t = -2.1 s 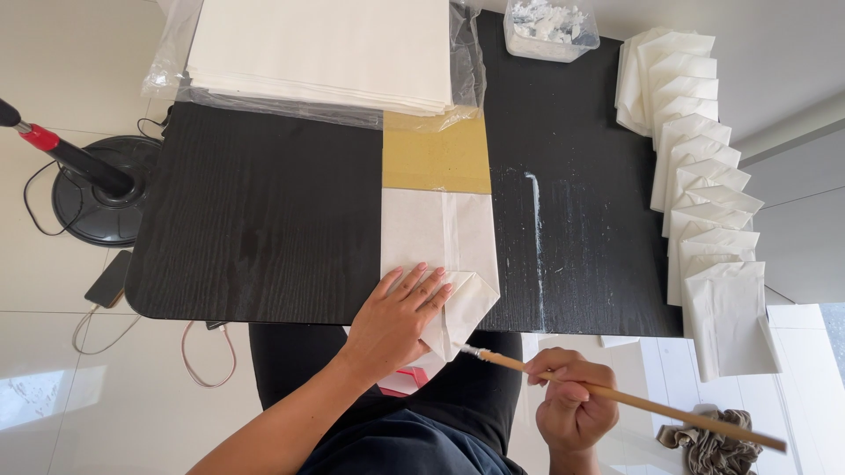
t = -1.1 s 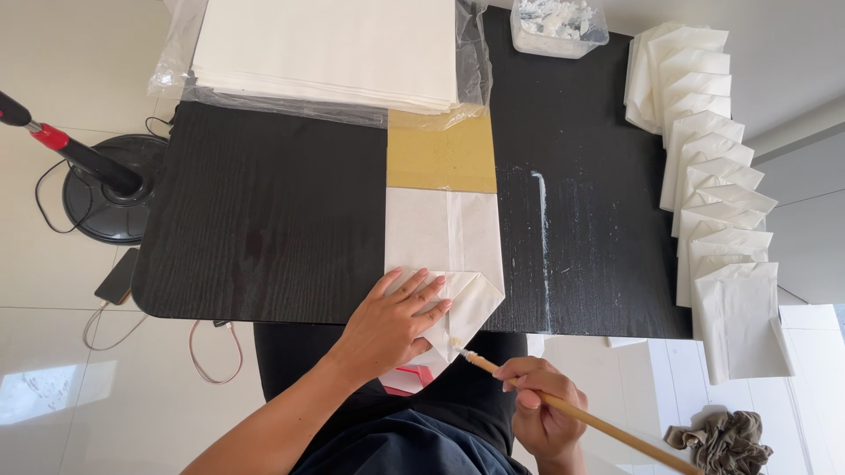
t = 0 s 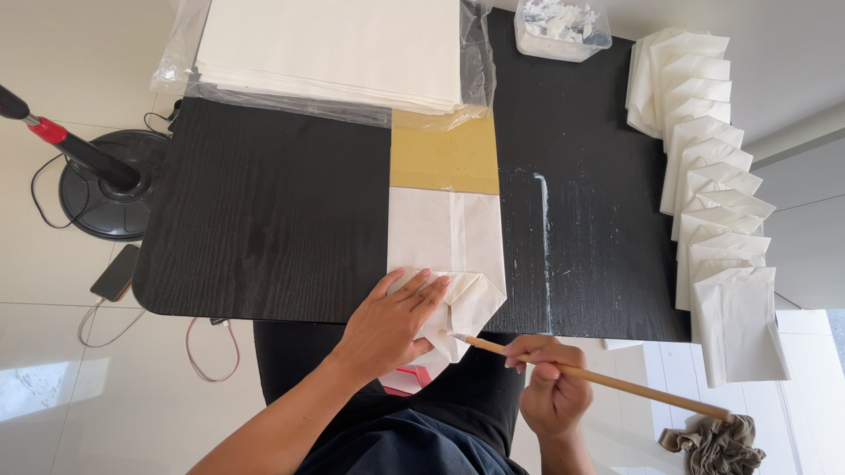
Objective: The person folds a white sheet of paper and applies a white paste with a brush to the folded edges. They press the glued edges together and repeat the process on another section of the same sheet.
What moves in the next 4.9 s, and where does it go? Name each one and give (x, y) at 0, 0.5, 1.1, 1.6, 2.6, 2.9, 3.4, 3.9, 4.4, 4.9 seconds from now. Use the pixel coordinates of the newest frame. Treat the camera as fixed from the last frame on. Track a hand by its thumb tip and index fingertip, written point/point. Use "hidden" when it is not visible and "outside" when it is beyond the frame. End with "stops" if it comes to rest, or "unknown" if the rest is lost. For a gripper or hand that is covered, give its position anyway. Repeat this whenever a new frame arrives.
wooden-handled glue brush: (589, 376) (601, 365) (588, 330) (565, 322) (568, 326) (571, 338) (615, 372) (579, 358) (607, 376) (576, 343)
left hand: (431, 339)/(448, 281) (432, 338)/(447, 280) (431, 338)/(444, 280) (431, 341)/(443, 280) (433, 338)/(444, 280) (433, 341)/(442, 279) (431, 334)/(442, 277) (443, 345)/(441, 277) (438, 337)/(442, 276) (450, 341)/(442, 276)
right hand: (550, 370)/(535, 363) (559, 357)/(541, 355) (555, 321)/(552, 324) (535, 312)/(532, 321) (527, 319)/(529, 327) (524, 330)/(529, 334) (549, 360)/(550, 359) (534, 353)/(535, 351) (556, 375)/(555, 370) (533, 341)/(534, 342)

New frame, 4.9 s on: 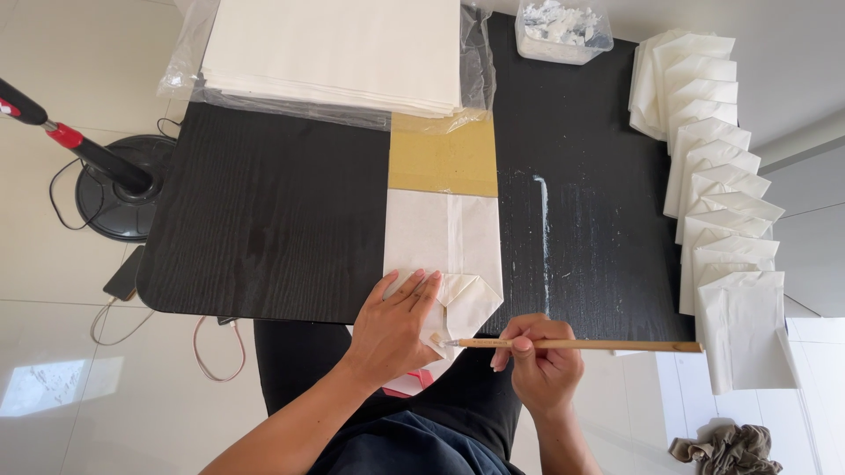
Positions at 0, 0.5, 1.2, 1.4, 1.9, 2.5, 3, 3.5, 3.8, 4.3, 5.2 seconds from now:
wooden-handled glue brush: (568, 344) (602, 385) (589, 403) (580, 408) (575, 408) (573, 375) (625, 394) (576, 367) (601, 317) (603, 318) (631, 327)
left hand: (446, 342)/(438, 277) (444, 349)/(439, 278) (445, 339)/(438, 278) (435, 332)/(438, 277) (434, 330)/(439, 278) (439, 335)/(439, 279) (431, 328)/(440, 279) (432, 333)/(440, 279) (429, 329)/(439, 278) (426, 331)/(438, 277) (447, 337)/(449, 295)
right hand: (524, 342)/(526, 343) (542, 379)/(545, 371) (522, 393)/(527, 379) (516, 400)/(520, 388) (515, 407)/(523, 395) (513, 373)/(516, 364) (556, 390)/(550, 377) (516, 369)/(520, 365) (556, 314)/(547, 322) (560, 315)/(549, 317) (594, 318)/(584, 323)

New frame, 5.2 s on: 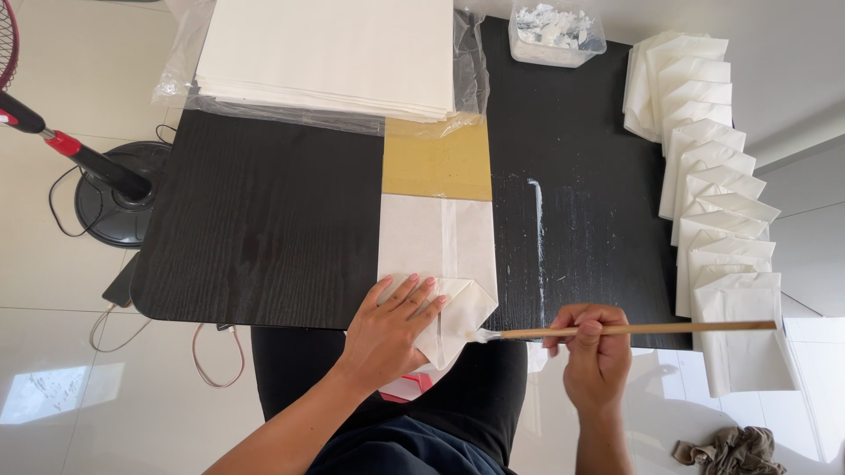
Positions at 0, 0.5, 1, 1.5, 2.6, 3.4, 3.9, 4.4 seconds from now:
wooden-handled glue brush: (621, 330) (569, 323) (566, 333) (586, 348) (611, 47) (593, 57) stops
white folded paper bag: (438, 276) (437, 277) (437, 276) (438, 276) (438, 269) (437, 263) (434, 266) (425, 310)
yellow cardboard template: (437, 183) (437, 183) (437, 183) (437, 183) (437, 183) (437, 183) (434, 186) (433, 216)
left hand: (440, 340)/(442, 298) (431, 338)/(435, 285) (429, 337)/(434, 284) (427, 334)/(433, 282) (458, 309)/(440, 268) (448, 311)/(439, 297) (432, 313)/(428, 301) (418, 383)/(418, 355)
right hand: (585, 321)/(576, 326) (545, 316)/(536, 322) (544, 326)/(535, 333) (558, 341)/(548, 347) (600, 40)/(598, 33) (554, 147)/(590, 120) (441, 332)/(448, 302) (448, 345)/(450, 311)

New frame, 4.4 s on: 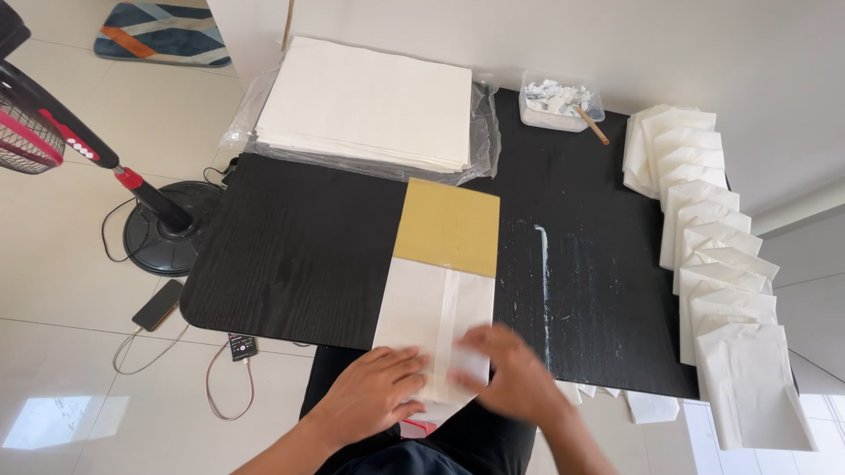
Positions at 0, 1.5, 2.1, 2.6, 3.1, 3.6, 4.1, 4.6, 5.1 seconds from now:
white folded paper bag: (433, 336) (417, 395) (375, 371) (351, 362) (334, 398) (547, 418) (741, 380) (706, 332) (757, 333)
yellow cardboard template: (445, 253) (430, 308) (431, 312) (429, 262) (419, 256) stops
left hand: (422, 407)/(425, 379) (420, 405)/(419, 412) (367, 382)/(350, 415) (296, 413)/(268, 447) (259, 432)/(223, 454) (490, 434)/(491, 426) (548, 447)/(539, 459) (559, 432)/(544, 440) (490, 385)/(511, 395)
right hand: (453, 370)/(457, 338) (426, 274)/(452, 232) (472, 244)/(498, 271) (460, 186)/(490, 209) (437, 262)/(415, 254) (613, 412)/(605, 405) (778, 382)/(807, 382) (740, 318)/(766, 319) outside

